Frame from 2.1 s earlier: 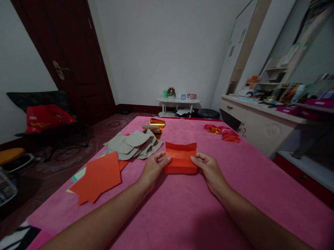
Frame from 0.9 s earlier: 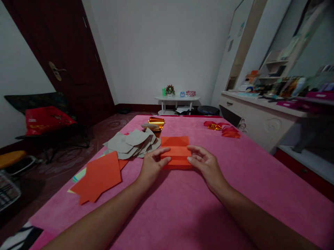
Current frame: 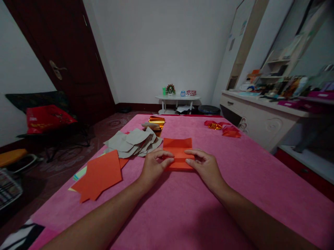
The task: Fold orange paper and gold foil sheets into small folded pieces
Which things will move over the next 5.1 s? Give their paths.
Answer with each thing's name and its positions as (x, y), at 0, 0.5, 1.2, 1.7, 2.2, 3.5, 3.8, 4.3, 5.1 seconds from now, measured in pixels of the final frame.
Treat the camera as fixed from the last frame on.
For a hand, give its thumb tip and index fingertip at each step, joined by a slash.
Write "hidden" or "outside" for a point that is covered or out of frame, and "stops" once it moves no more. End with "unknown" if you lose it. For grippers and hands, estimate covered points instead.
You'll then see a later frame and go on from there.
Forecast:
small creased orange paper sheet: (178, 155) (178, 158) (177, 159) (178, 165) (178, 163) (179, 161) (178, 159) (177, 164) (177, 158)
left hand: (173, 159)/(174, 157) (175, 161)/(173, 146) (175, 160)/(172, 155) (178, 169)/(177, 156) (178, 168)/(176, 159) (174, 162)/(170, 147) (172, 163)/(172, 151) (165, 157)/(169, 161) (168, 152)/(163, 145)
right hand: (186, 160)/(185, 152) (186, 162)/(185, 148) (184, 165)/(182, 154) (187, 161)/(186, 154) (184, 167)/(183, 157) (189, 158)/(191, 148) (190, 160)/(189, 152) (196, 159)/(192, 161) (189, 156)/(189, 153)

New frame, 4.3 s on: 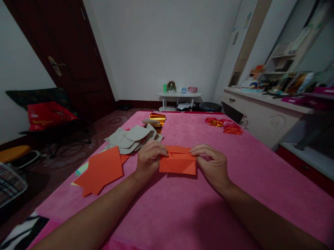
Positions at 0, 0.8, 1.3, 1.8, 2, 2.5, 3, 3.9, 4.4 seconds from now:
small creased orange paper sheet: (178, 160) (178, 154) (185, 178) (188, 153) (187, 159) (183, 157) (183, 155) (184, 160) (182, 164)
left hand: (166, 153)/(170, 157) (169, 148)/(164, 141) (187, 163)/(197, 145) (179, 154)/(182, 153) (176, 158)/(179, 159) (172, 154)/(173, 155) (169, 153)/(170, 153) (177, 161)/(179, 156) (179, 156)/(178, 154)
right hand: (197, 155)/(193, 157) (190, 152)/(189, 149) (184, 166)/(182, 155) (199, 151)/(197, 153) (204, 156)/(198, 157) (206, 160)/(199, 161) (210, 161)/(201, 161) (198, 161)/(196, 166) (189, 154)/(190, 153)

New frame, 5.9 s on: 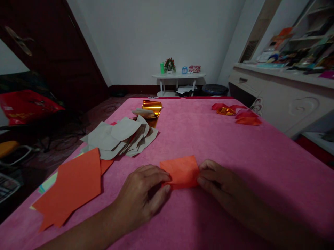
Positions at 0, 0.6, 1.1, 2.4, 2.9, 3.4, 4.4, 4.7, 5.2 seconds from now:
small creased orange paper sheet: (181, 172) (181, 172) (180, 173) (179, 170) (178, 172) (183, 155) (182, 137) (179, 136) (180, 131)
left hand: (169, 187)/(175, 182) (172, 175)/(175, 177) (165, 177)/(168, 178) (175, 172)/(173, 173) (178, 177)/(170, 181) (171, 151)/(167, 160) (173, 134)/(174, 126) (174, 134)/(174, 128) (168, 128)/(168, 123)
right hand: (200, 177)/(204, 191) (199, 173)/(200, 179) (201, 175)/(200, 172) (189, 167)/(190, 171) (187, 168)/(189, 172) (195, 140)/(194, 132) (194, 129)/(198, 126) (190, 131)/(196, 122) (189, 134)/(191, 129)

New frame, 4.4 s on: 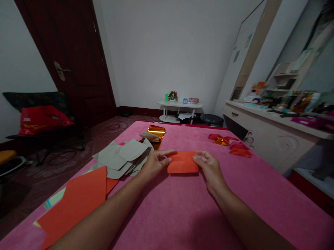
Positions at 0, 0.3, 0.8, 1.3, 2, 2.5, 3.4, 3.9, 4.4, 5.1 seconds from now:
left hand: (175, 159)/(176, 152) (176, 159)/(177, 154) (172, 153)/(172, 149) (178, 160)/(172, 148) (178, 160)/(174, 150) (184, 167)/(184, 158) (181, 163)/(179, 162) (179, 159)/(180, 161) unknown
right hand: (193, 156)/(196, 154) (190, 158)/(195, 150) (189, 160)/(190, 156) (190, 158)/(188, 155) (190, 159)/(188, 154) (192, 156)/(189, 153) (182, 163)/(181, 158) (185, 162)/(182, 157) (184, 164)/(180, 159) (186, 161)/(188, 161)

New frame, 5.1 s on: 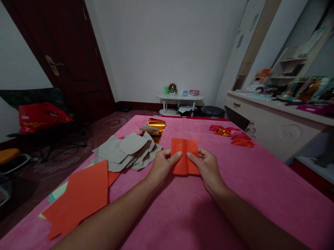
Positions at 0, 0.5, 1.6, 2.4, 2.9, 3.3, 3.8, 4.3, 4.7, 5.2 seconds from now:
small creased orange paper sheet: (185, 156) (183, 157) (188, 160) (179, 155) (185, 155) (186, 155) (179, 142) (181, 151) stops
left hand: (184, 152)/(185, 153) (184, 154)/(185, 151) (182, 152)/(182, 156) (166, 143)/(162, 139) (172, 146)/(175, 144) (180, 156)/(180, 149) (174, 147)/(175, 153) (177, 158)/(176, 144) (179, 157)/(181, 154) (174, 149)/(176, 151)

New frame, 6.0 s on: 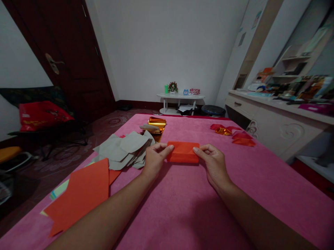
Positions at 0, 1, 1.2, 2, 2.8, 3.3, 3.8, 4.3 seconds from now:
small creased orange paper sheet: (183, 152) (184, 149) (189, 164) (187, 174) (190, 175) stops
left hand: (174, 146)/(173, 150) (172, 147)/(174, 147) (173, 165)/(179, 167) unknown
right hand: (195, 149)/(198, 151) (197, 151)/(197, 149) (206, 167)/(201, 170) (191, 192)/(191, 169) (169, 201)/(178, 166) (200, 194)/(200, 169) (176, 203)/(181, 169) (195, 170)/(192, 157)

